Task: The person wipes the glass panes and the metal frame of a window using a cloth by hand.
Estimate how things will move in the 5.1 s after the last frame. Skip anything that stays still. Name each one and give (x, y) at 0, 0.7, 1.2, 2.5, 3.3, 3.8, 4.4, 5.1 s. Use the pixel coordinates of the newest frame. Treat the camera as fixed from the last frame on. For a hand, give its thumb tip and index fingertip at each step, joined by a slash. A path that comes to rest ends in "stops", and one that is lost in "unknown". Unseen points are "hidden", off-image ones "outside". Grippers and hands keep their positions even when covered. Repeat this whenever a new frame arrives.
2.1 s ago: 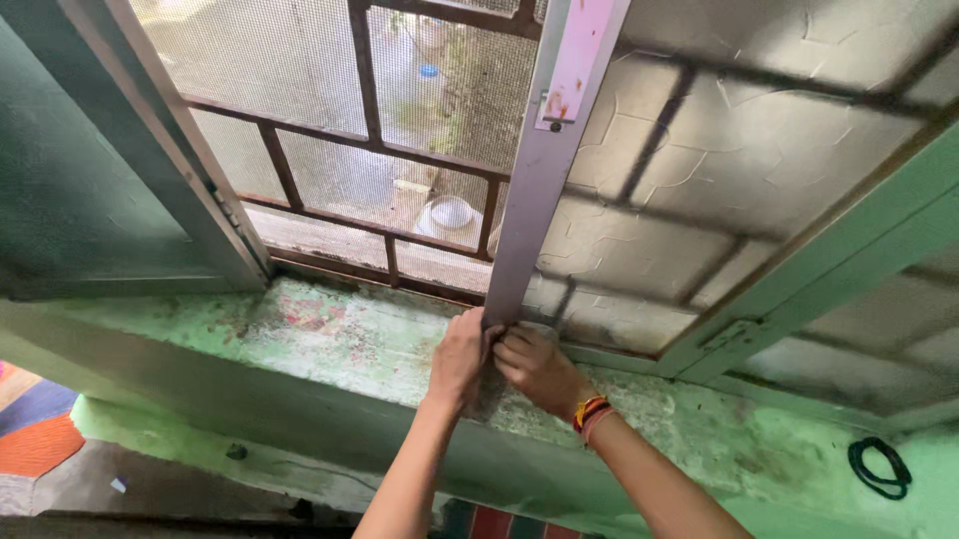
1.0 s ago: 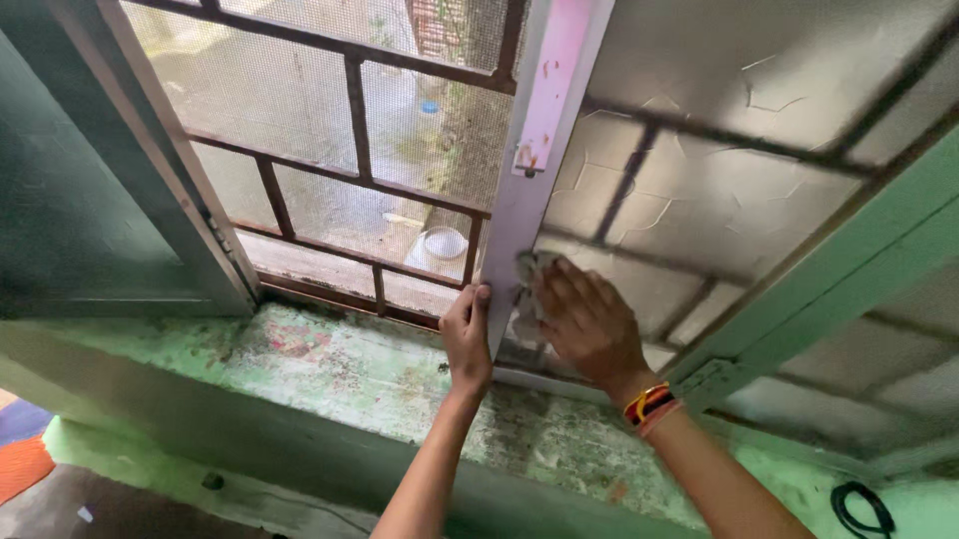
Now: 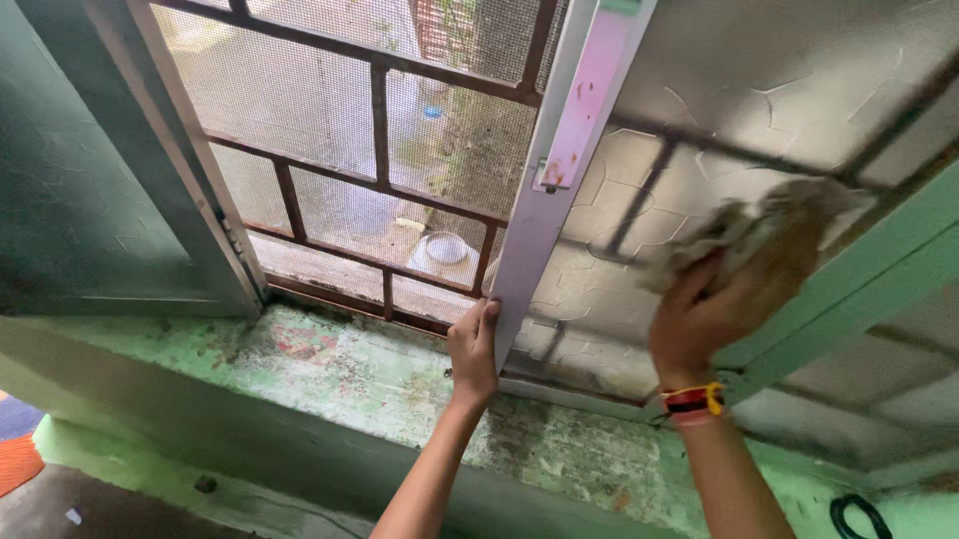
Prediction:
grey cleaning cloth: (749, 232) (602, 368) (715, 264) hidden hidden hidden hidden hidden
left hand: (491, 301)/(497, 318) (493, 296)/(497, 314) (544, 257)/(492, 213) unknown
right hand: (724, 247)/(798, 220) (604, 395)/(608, 356) (703, 284)/(770, 241) unknown

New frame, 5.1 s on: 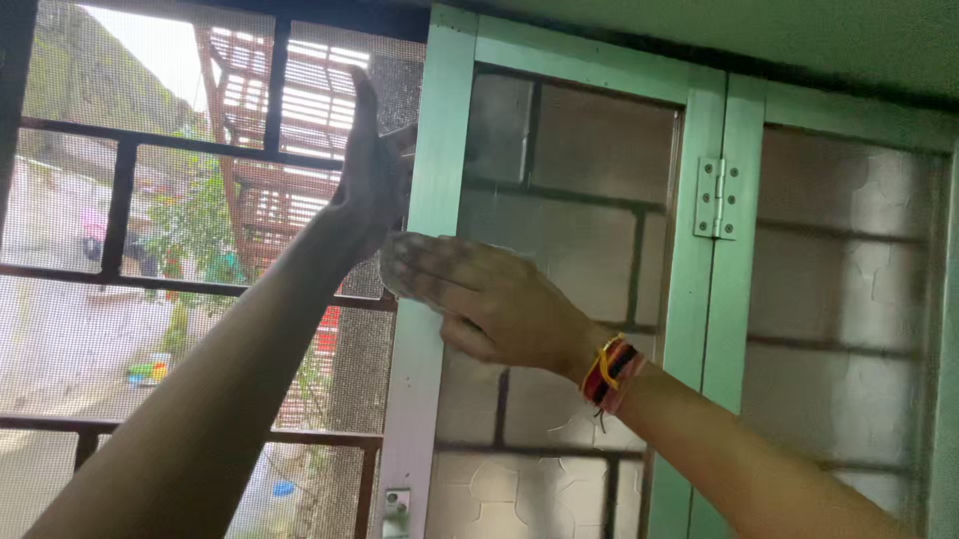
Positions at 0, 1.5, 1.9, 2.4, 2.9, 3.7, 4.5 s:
grey cleaning cloth: (412, 269) (677, 121) (659, 303) (687, 132) (679, 288) (683, 356) (710, 303)
left hand: (347, 77)/(439, 121) (608, 155)/(597, 80) (636, 172)/(628, 100) (643, 171)/(639, 104) (669, 242)/(687, 196) (671, 251)/(683, 195) (670, 250)/(681, 198)
right hand: (447, 310)/(393, 266) (673, 125)/(686, 115) (660, 316)/(678, 256) (665, 145)/(699, 99) (678, 304)/(695, 244) (677, 378)/(697, 323) (718, 283)/(704, 261)

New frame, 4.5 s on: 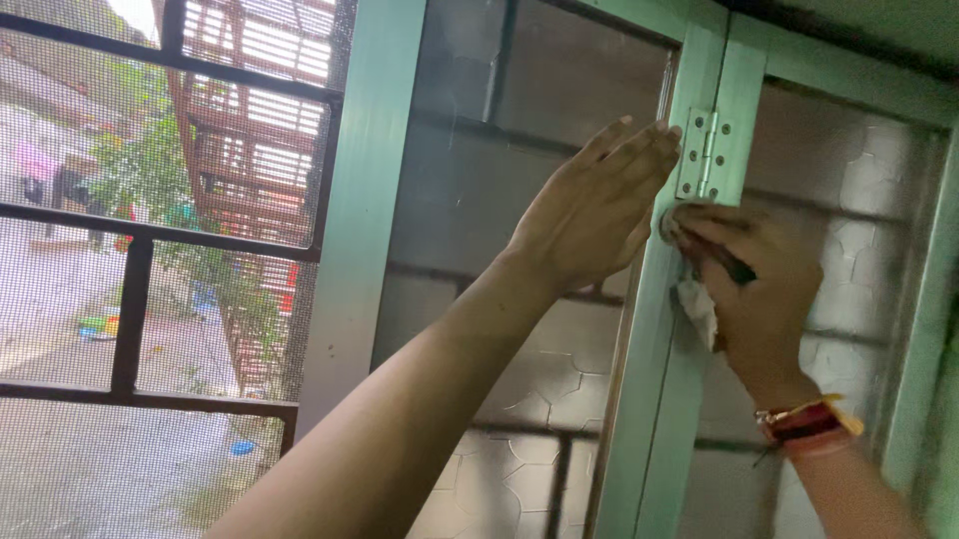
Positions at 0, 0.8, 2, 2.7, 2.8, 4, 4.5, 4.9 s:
grey cleaning cloth: (689, 269) (681, 305) (674, 378) (745, 400) (758, 385) (692, 227) (688, 235) (640, 481)
left hand: (651, 206)/(669, 146) (642, 205)/(683, 146) (626, 238)/(679, 175) (660, 289)/(690, 251) (676, 299)/(689, 277) (650, 244)/(660, 221) (639, 262)/(659, 237) (629, 283)/(646, 260)
right hand: (701, 248)/(688, 220) (691, 294)/(686, 266) (651, 381)/(633, 371) (688, 339)/(674, 319) (703, 333)/(683, 306) (705, 260)/(702, 211) (714, 267)/(699, 225) (666, 489)/(645, 466)

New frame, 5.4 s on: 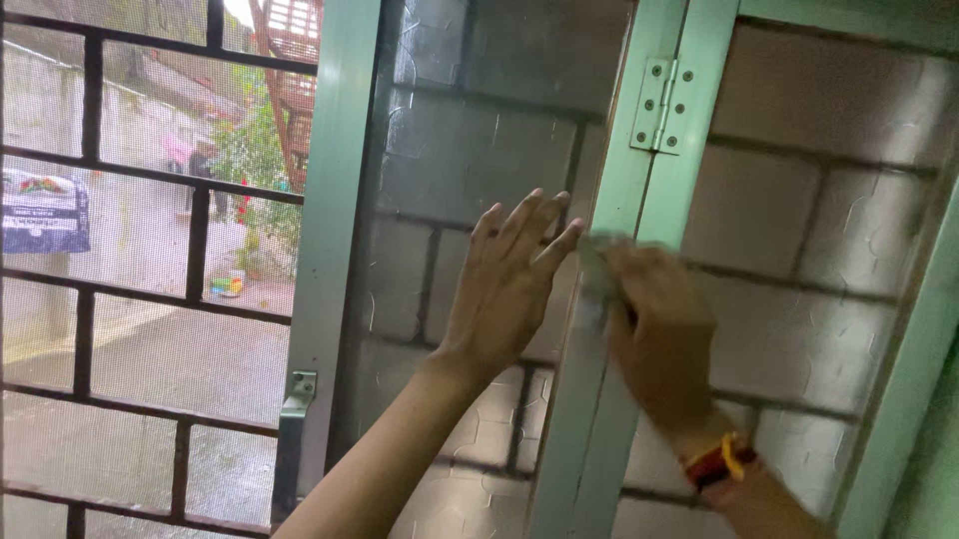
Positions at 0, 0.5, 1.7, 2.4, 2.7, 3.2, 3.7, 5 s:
grey cleaning cloth: (602, 269) (628, 172) (567, 420) (589, 361) (544, 511) (579, 361) outside (556, 472)
left hand: (540, 263)/(580, 221) (549, 277)/(583, 228) (537, 377)/(553, 340) (530, 408)/(549, 370) (528, 406)/(548, 370) (530, 405)/(547, 375) (529, 434)/(547, 397) (517, 440)/(543, 411)
right hand: (622, 287)/(608, 248) (650, 185)/(635, 147) (585, 439)/(575, 415) (575, 361)/(604, 339) (545, 526)/(554, 496) (568, 385)/(575, 347) outside (568, 483)/(555, 453)

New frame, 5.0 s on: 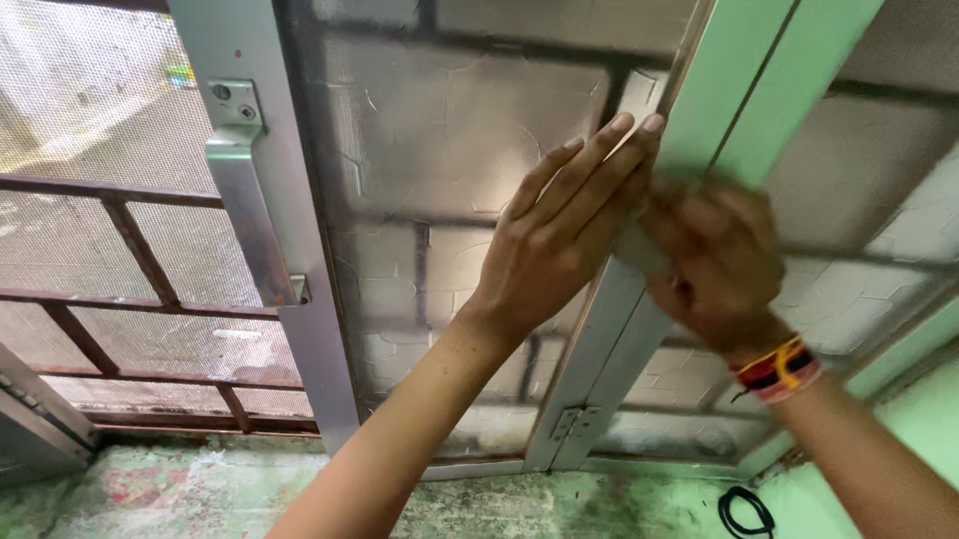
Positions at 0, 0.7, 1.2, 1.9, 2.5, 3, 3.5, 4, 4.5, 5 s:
grey cleaning cloth: (647, 237) (613, 318) (600, 346) (605, 352) (552, 482) (538, 482) (540, 491) (531, 504) (522, 498) (448, 502)
left hand: (603, 196)/(652, 147) (604, 206)/(651, 148) (570, 329)/(594, 287) (563, 346)/(585, 308) (532, 411)/(558, 377) (486, 493)/(519, 462) (478, 497)/(516, 461) (489, 497)/(515, 456) (430, 488)/(463, 450) (365, 473)/(403, 437)
right hand: (662, 249)/(652, 212) (635, 351)/(603, 340) (609, 375)/(593, 341) (610, 375)/(605, 351) (552, 503)/(545, 473) (542, 503)/(534, 475) (539, 492)/(544, 479) (534, 491)/(542, 475) (522, 477)/(537, 477) (456, 472)/(472, 478)

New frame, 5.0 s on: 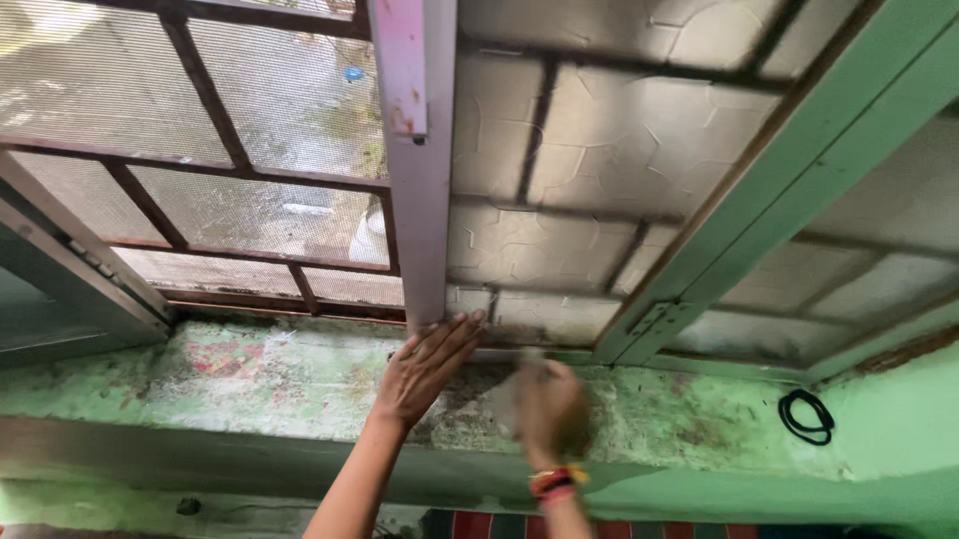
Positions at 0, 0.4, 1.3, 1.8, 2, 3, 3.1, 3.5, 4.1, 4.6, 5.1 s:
grey cleaning cloth: (518, 389) (493, 393) hidden hidden hidden hidden hidden hidden hidden hidden hidden
right hand: (528, 363)/(541, 370) (501, 357)/(510, 370) unknown

